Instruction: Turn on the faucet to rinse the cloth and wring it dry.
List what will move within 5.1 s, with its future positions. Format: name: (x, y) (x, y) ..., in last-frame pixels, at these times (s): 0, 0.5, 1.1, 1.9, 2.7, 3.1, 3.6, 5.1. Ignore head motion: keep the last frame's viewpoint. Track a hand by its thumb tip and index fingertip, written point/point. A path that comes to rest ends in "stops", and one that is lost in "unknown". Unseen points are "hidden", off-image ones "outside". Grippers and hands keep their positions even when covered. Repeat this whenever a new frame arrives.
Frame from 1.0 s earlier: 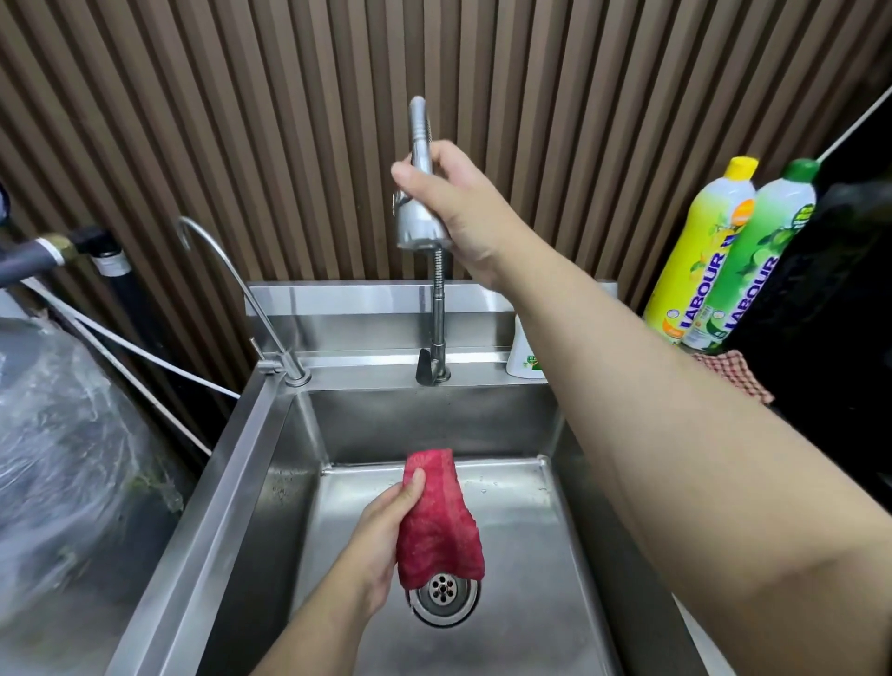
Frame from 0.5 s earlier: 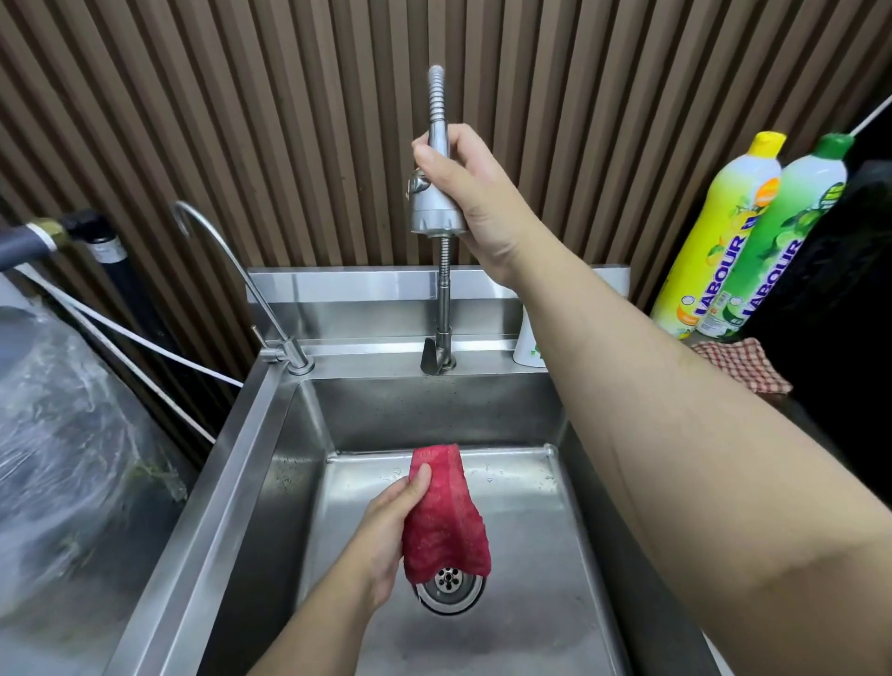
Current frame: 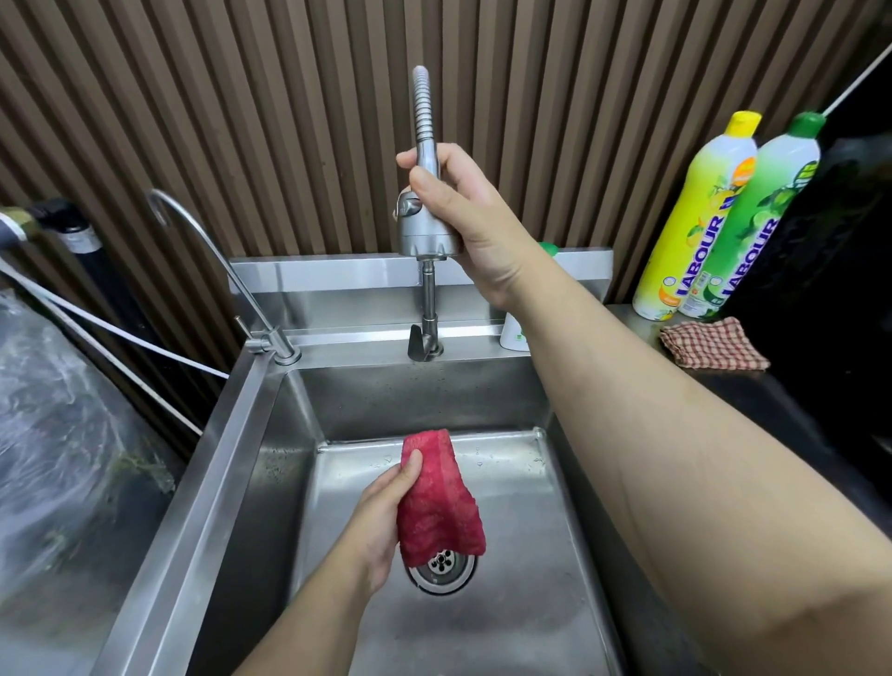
red cloth: (439, 499) (429, 493) (424, 492) (419, 486) (419, 487) (430, 486) (430, 494) (424, 489)
steel faucet spray head with flexible neck: (428, 229) (423, 284) stops
left hand: (423, 453)/(446, 464) (408, 452)/(431, 457) (418, 451)/(434, 455) (423, 455)/(421, 442) (414, 443)/(398, 444) (420, 450)/(421, 428) (424, 447)/(407, 455) (425, 435)/(412, 447)
right hand: (409, 174)/(401, 166) (476, 390)/(472, 403) (422, 495)/(431, 495) (450, 454)/(412, 492) (439, 460)/(448, 479) (442, 495)/(427, 503) (449, 482)/(462, 490) (441, 478)/(438, 495)

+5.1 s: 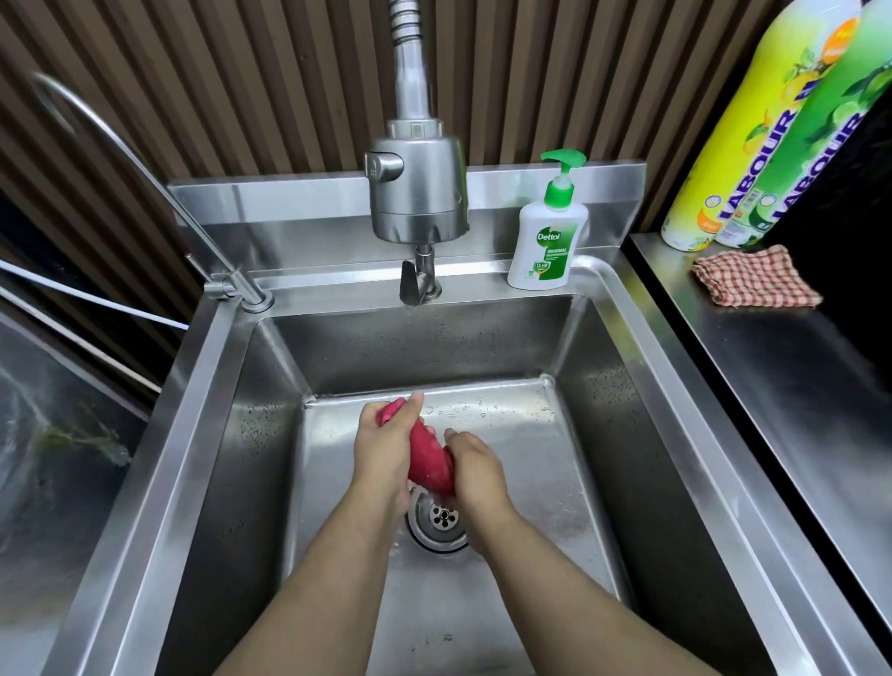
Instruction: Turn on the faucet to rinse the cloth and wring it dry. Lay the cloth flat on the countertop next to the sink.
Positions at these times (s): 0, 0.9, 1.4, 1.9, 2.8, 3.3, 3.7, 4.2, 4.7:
red cloth: (425, 452) (439, 446) (445, 438) (436, 454) (437, 474) (443, 453) (566, 413) (866, 440) outside
left hand: (424, 392)/(409, 406) (429, 371)/(422, 406) (421, 378)/(432, 384) (391, 354)/(410, 424) (375, 378)/(402, 431) (422, 394)/(415, 412) (550, 375)/(547, 372) (820, 374)/(827, 383) outside
right hand: (443, 438)/(441, 458) (443, 407)/(453, 442) (454, 393)/(445, 448) (467, 383)/(444, 454) (442, 419)/(457, 468) (465, 406)/(473, 436) (609, 418)/(599, 450) outside outside

